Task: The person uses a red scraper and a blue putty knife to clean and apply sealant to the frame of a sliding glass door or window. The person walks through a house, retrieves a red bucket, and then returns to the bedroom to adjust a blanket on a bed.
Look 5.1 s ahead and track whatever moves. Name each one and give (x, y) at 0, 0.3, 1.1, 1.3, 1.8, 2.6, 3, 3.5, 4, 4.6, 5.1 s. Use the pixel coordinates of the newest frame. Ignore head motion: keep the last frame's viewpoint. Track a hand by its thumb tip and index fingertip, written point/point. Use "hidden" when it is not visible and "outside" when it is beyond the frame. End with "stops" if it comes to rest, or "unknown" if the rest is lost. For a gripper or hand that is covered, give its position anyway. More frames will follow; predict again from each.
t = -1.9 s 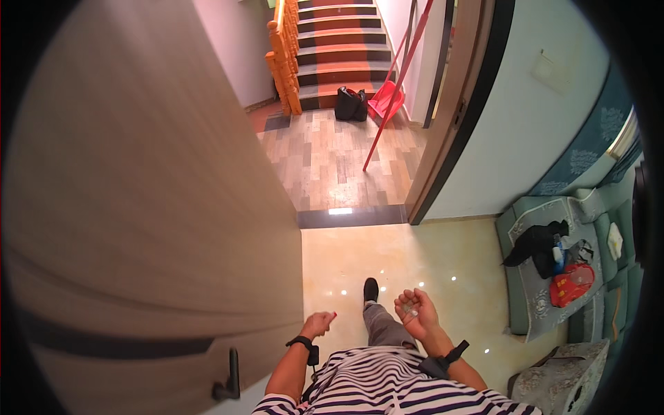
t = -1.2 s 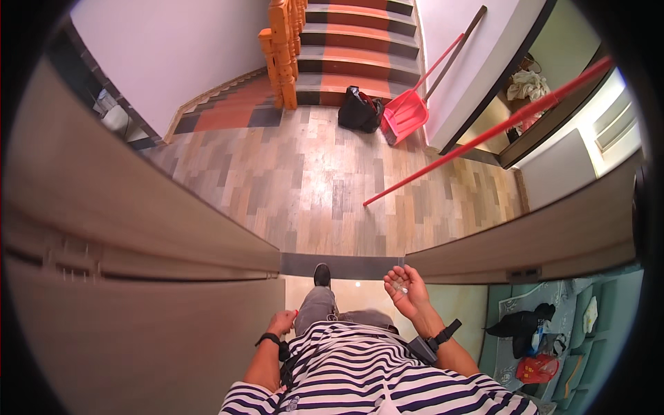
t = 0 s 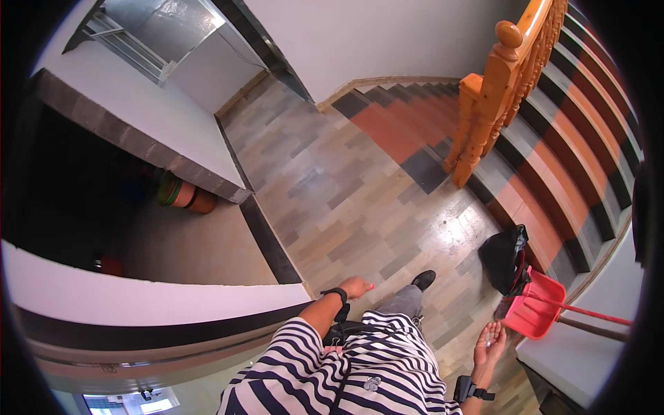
small tube with red cap: (370, 286) (422, 236) (397, 301) (402, 298) (376, 308) (397, 393) (307, 406) outside outside outside outside
small clear plastic scrap: (489, 340) (510, 308) (516, 272) hidden hidden hidden hidden hidden hidden hidden hidden
left hand: (375, 285)/(361, 295) (416, 239)/(408, 248) (402, 297)/(393, 309) (406, 295)/(400, 308) (379, 307)/(379, 321) (396, 389)/(406, 387) (309, 411)/(311, 405) outside outside outside outside
right hand: (505, 328)/(500, 323) (520, 299)/(510, 294) (526, 269)/(518, 272) (532, 264)/(522, 275) (491, 295)/(487, 299) (353, 280)/(360, 280) (284, 394)/(293, 391) outside outside outside outside

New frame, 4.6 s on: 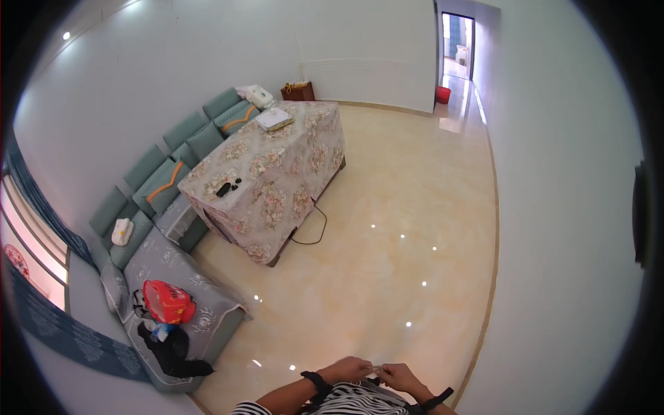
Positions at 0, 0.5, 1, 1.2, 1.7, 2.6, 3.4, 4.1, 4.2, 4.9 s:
small tube with red cap: (376, 368) (424, 256) (447, 180) (454, 165) (472, 137) (479, 106) (475, 88) (468, 74) stops
left hand: (372, 370)/(368, 372) (422, 256)/(414, 262) (450, 179)/(444, 185) (458, 162)/(454, 168) (474, 132)/(472, 138) (480, 104)/(477, 108) (476, 86)/(475, 89) (468, 72)/(467, 74) stops
right hand: (378, 370)/(382, 377) (425, 257)/(426, 266) (451, 180)/(451, 187) (457, 167)/(458, 172) (474, 140)/(473, 143) (480, 107)/(481, 108) (476, 88)/(478, 88) (469, 74)/(468, 75) stops

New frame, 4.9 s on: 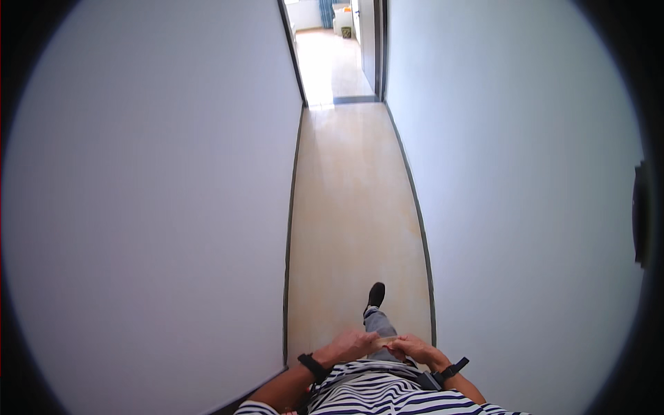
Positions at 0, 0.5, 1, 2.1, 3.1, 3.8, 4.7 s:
small tube with red cap: (385, 340) (366, 192) (366, 117) (347, 59) (316, 61) (314, 67) (327, 67)
left hand: (379, 346)/(374, 342) (364, 192)/(359, 195) (362, 115)/(357, 118) (344, 58)/(341, 60) (316, 59)/(314, 63) (315, 65)/(315, 69) (328, 66)/(333, 67)
right hand: (390, 343)/(392, 351) (373, 189)/(375, 196) (370, 120)/(370, 122) (349, 59)/(348, 61) (351, 53)/(351, 55) (333, 44)/(335, 46) (331, 46)/(333, 48)

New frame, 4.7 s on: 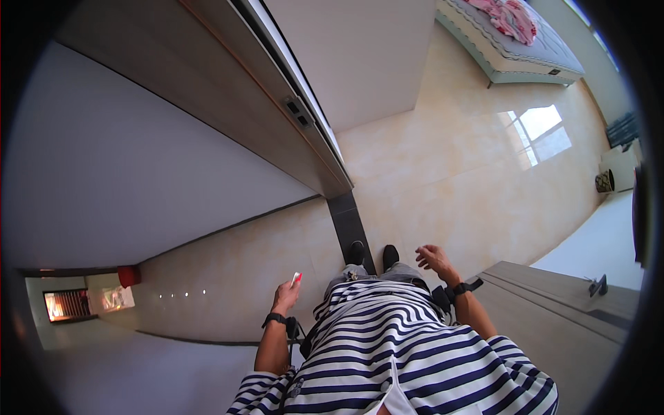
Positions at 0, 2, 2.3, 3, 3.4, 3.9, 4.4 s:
small tube with red cap: (296, 280) (266, 338) (247, 345) (189, 356) (179, 355) (146, 342) (144, 341)
left hand: (299, 281)/(297, 292) (268, 340)/(280, 344) (244, 343)/(255, 346) (186, 353)/(195, 357) (177, 354)/(184, 356) (145, 341)/(151, 345) (142, 340)/(147, 343)
right hand: (420, 248)/(417, 254) (228, 240)/(232, 241) (201, 246)/(207, 244) (160, 278)/(165, 278) (138, 281)/(143, 280) (137, 287)/(142, 287) (118, 288)/(120, 288)

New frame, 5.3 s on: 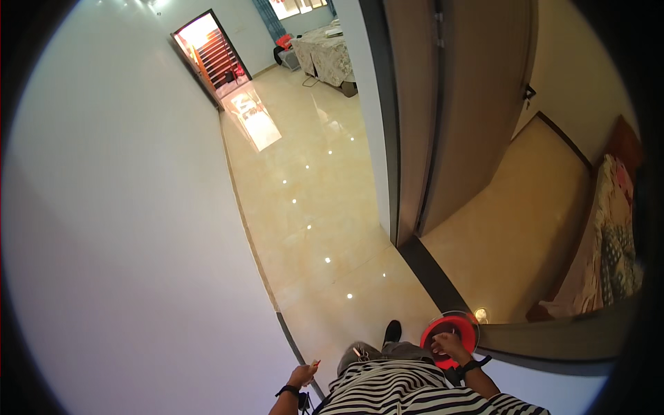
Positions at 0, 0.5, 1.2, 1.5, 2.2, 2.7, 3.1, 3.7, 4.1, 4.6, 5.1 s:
small tube with red cap: (314, 364) (331, 297) (382, 238) (427, 219) (515, 204) (549, 232) (565, 261) (593, 329) (595, 343) hidden hidden
left hand: (318, 366)/(314, 376) (335, 297)/(327, 310) (385, 240)/(373, 245) (427, 223)/(418, 224) (515, 205)/(507, 203) (549, 232)/(543, 229) (566, 262)/(561, 259) (595, 330)/(591, 325) (596, 345)/(593, 339) unknown
right hand: (439, 338)/(436, 341) (453, 303)/(450, 309) (459, 306)/(453, 311) (498, 284)/(491, 289) (529, 286)/(523, 287) (562, 294)/(557, 293) (574, 325)/(570, 325) (578, 365)/(575, 364) unknown

